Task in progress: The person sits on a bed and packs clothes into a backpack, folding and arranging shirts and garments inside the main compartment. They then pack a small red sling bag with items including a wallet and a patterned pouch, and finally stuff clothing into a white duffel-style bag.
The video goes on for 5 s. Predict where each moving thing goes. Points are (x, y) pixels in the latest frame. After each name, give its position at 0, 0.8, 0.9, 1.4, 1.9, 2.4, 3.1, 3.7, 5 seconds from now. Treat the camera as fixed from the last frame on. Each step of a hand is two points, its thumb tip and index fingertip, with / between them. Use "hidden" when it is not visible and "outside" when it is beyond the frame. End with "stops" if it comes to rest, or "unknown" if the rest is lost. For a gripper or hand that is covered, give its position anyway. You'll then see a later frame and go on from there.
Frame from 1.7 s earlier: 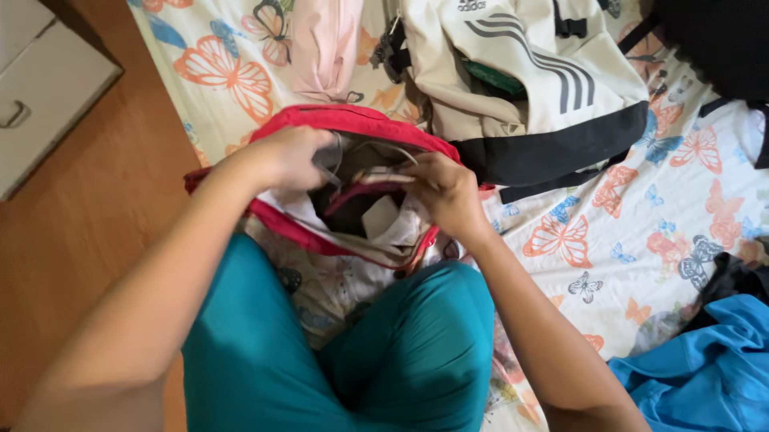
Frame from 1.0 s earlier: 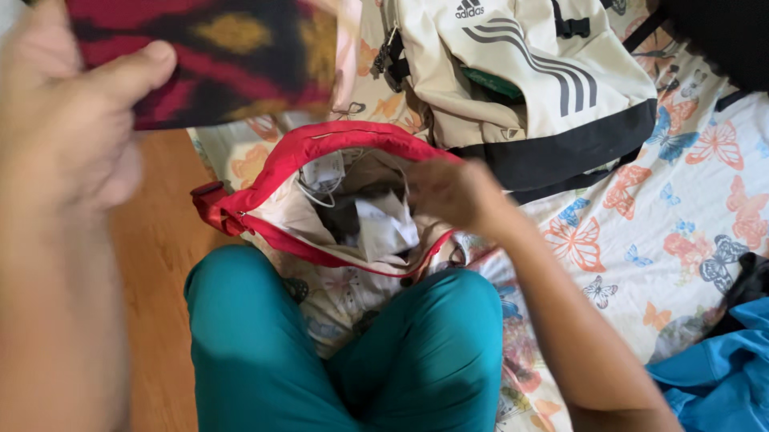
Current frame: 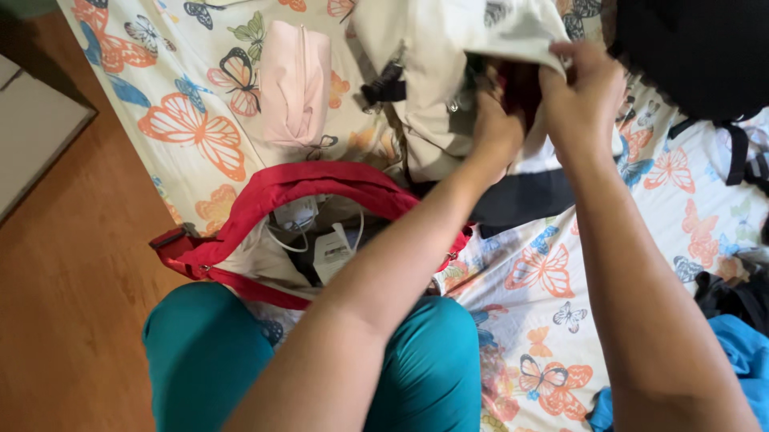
red sling bag: (312, 228) (312, 228) (312, 228) (323, 235) (340, 225) (341, 217) (357, 203) (401, 262) (401, 262)
dark patterned pouch: (517, 86) (547, 105) (547, 105) (547, 105) (547, 105) (547, 105) hidden hidden hidden
white charger with cable: (296, 216) (296, 216) hidden hidden hidden (326, 203) (415, 340) (659, 324) outside
white Adidas backpack: (481, 102) (530, 128) stops
white paper receipt: (333, 254) (333, 254) (333, 254) (297, 224) (358, 249) (373, 233) (383, 234) stops
left hand: (523, 102)/(502, 74) (378, 155)/(378, 154) (350, 227)/(346, 218) (286, 218)/(282, 211) (333, 224)/(333, 209) (298, 202)/(306, 193) (246, 219)/(255, 199) (389, 236)/(409, 223) (561, 418)/(538, 413)
right hand: (549, 65)/(551, 41) (477, 157)/(469, 153) (412, 225)/(404, 217) (372, 287)/(357, 231) (375, 237)/(386, 211) (393, 229)/(394, 226) (389, 228)/(389, 222) (588, 242)/(582, 226) outside

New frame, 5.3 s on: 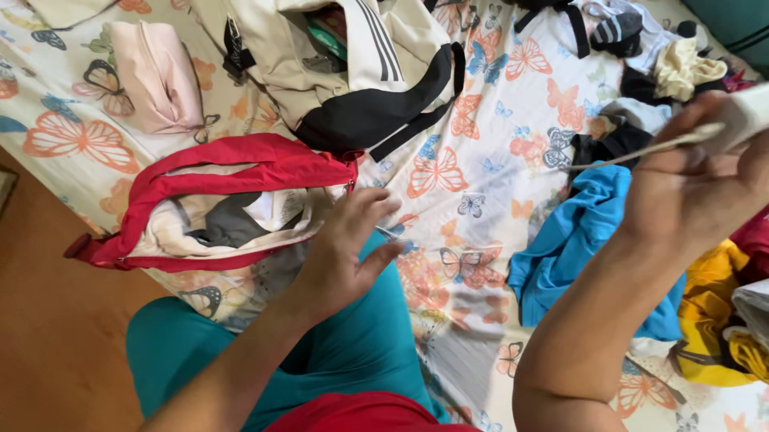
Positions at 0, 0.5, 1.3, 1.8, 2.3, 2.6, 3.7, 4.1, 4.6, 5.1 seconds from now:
white charger with cable: (739, 118) (330, 215) (154, 205) (351, 375) (373, 383) (236, 179) (326, 240) (337, 281) (277, 219) (282, 237)
left hand: (401, 251)/(393, 213) (315, 192)/(353, 183) (182, 214)/(169, 148) (345, 359)/(388, 331) (372, 396)/(411, 349) (280, 209)/(246, 150) (343, 220)/(327, 191) (349, 273)/(395, 258) (275, 207)/(271, 152) (253, 213)/(314, 177)
right hand: outside/(748, 115) (393, 259)/(424, 187) (359, 284)/(360, 279) (452, 210)/(446, 200) (397, 208)/(399, 191) (366, 296)/(369, 283) (370, 249)/(358, 240) (404, 236)/(400, 184) (365, 251)/(359, 244) (349, 245)/(349, 242)

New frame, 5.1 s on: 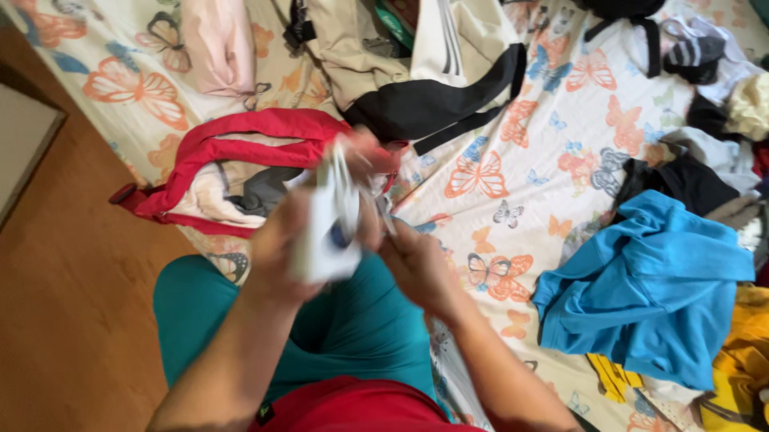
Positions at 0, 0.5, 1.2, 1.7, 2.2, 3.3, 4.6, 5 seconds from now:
white charger with cable: (327, 228) (390, 244) (392, 174) (383, 45) hidden (378, 6) hidden hidden
white Adidas backpack: (411, 66) (411, 66) (411, 66) outside outside outside outside outside
left hand: (318, 209)/(375, 172) (409, 289)/(399, 250) (384, 164)/(387, 153) (386, 12)/(387, 26) outside (420, 68)/(409, 71) outside outside
right hand: (383, 240)/(383, 236) (429, 269)/(425, 267) (405, 146)/(409, 141) outside (434, 3)/outside (413, 86)/(421, 79) (407, 84)/(410, 78) (404, 102)/(409, 96)

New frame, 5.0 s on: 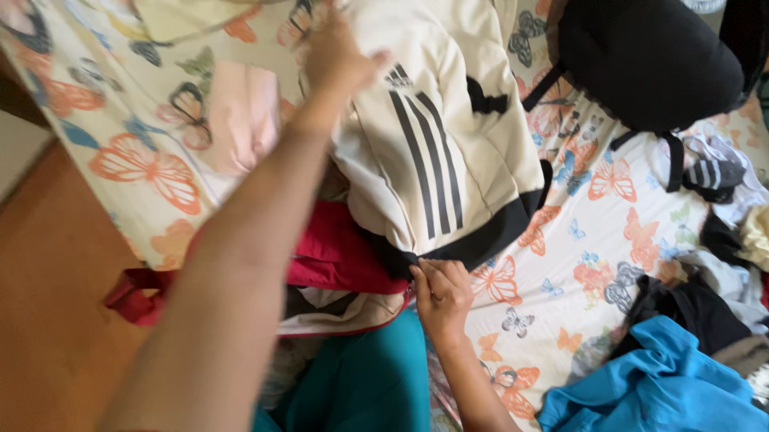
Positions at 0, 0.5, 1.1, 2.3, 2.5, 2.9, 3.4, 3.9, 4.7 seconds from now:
red sling bag: (318, 266) (318, 266) (318, 266) hidden hidden (241, 196) stops
white Adidas backpack: (427, 138) (424, 149) (524, 240) (600, 292) (616, 274) (539, 256) (527, 278) (552, 310) (605, 243)
left hand: (384, 48)/(338, 5) (377, 77)/(353, 36) (524, 356)/(544, 343) unknown
right hand: (415, 267)/(421, 263) (407, 283)/(412, 260) (561, 266)/(599, 243) outside/(527, 364) (546, 421)/(521, 359) (483, 383)/(479, 354) (445, 377)/(453, 358) (510, 373)/(509, 356) (561, 204)/(547, 210)

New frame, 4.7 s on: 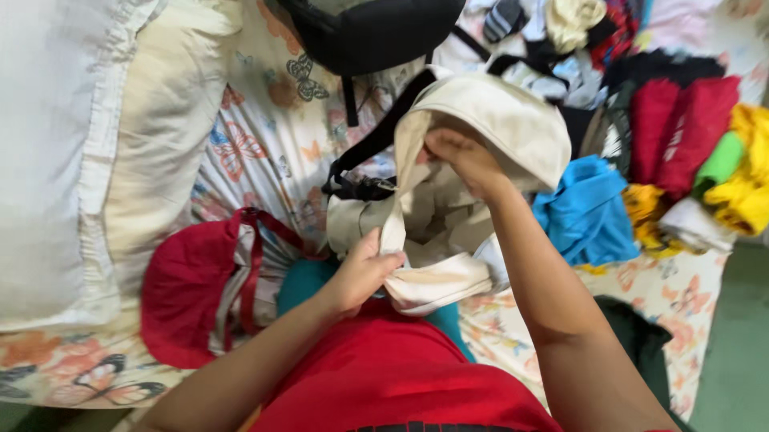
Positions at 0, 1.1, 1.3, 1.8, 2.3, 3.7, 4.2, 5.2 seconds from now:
white Adidas backpack: (451, 192) (390, 199) (436, 173) (459, 192) (431, 184) (498, 198) stops
blue shirt: (586, 214) (586, 214) (586, 214) (586, 214) (601, 237) (631, 65) (407, 166) (458, 159)
left hand: (400, 252)/(404, 240) (339, 240)/(338, 227) (325, 167)/(330, 140) (456, 232)/(427, 184) (410, 207)/(407, 200) outside (242, 172)/(233, 179) (381, 152)/(390, 152)
right hand: (429, 149)/(426, 156) (400, 220)/(402, 197) (419, 245)/(418, 241) (443, 268)/(439, 253) (560, 234)/(601, 237) outside (528, 262)/(524, 267) (555, 247)/(557, 238)

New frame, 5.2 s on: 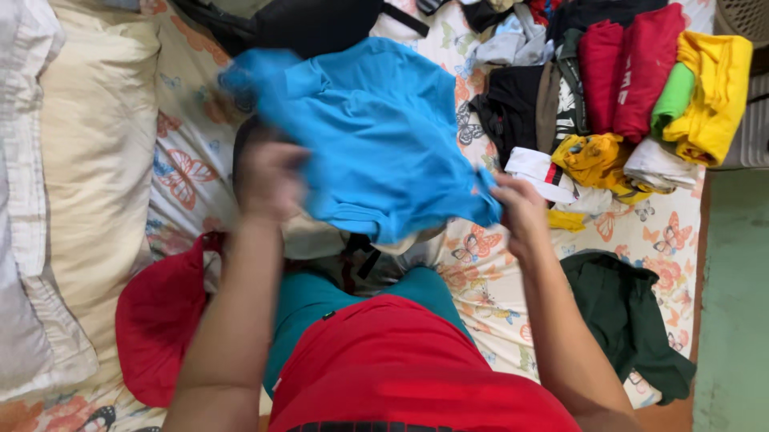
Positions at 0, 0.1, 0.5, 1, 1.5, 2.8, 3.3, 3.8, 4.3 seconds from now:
blue shirt: (373, 138) (387, 127) (381, 120) (432, 112) (432, 117) (361, 142) (368, 202) (374, 168) (367, 244)
left hand: (295, 155)/(304, 152) (383, 178)/(389, 165) (430, 195)/(435, 179) (430, 180)/(421, 125) (370, 156)/(386, 124) (314, 183)/(319, 175) (342, 239)/(352, 227) (346, 193)/(338, 189) (349, 211)/(360, 216)
right hand: (492, 192)/(493, 182) (473, 170)/(466, 159) (449, 192)/(453, 147) (487, 141)/(495, 124) (533, 150)/(505, 133) (390, 225)/(392, 221) (404, 247)/(406, 259) (367, 218)/(362, 196) (372, 221)/(356, 229)

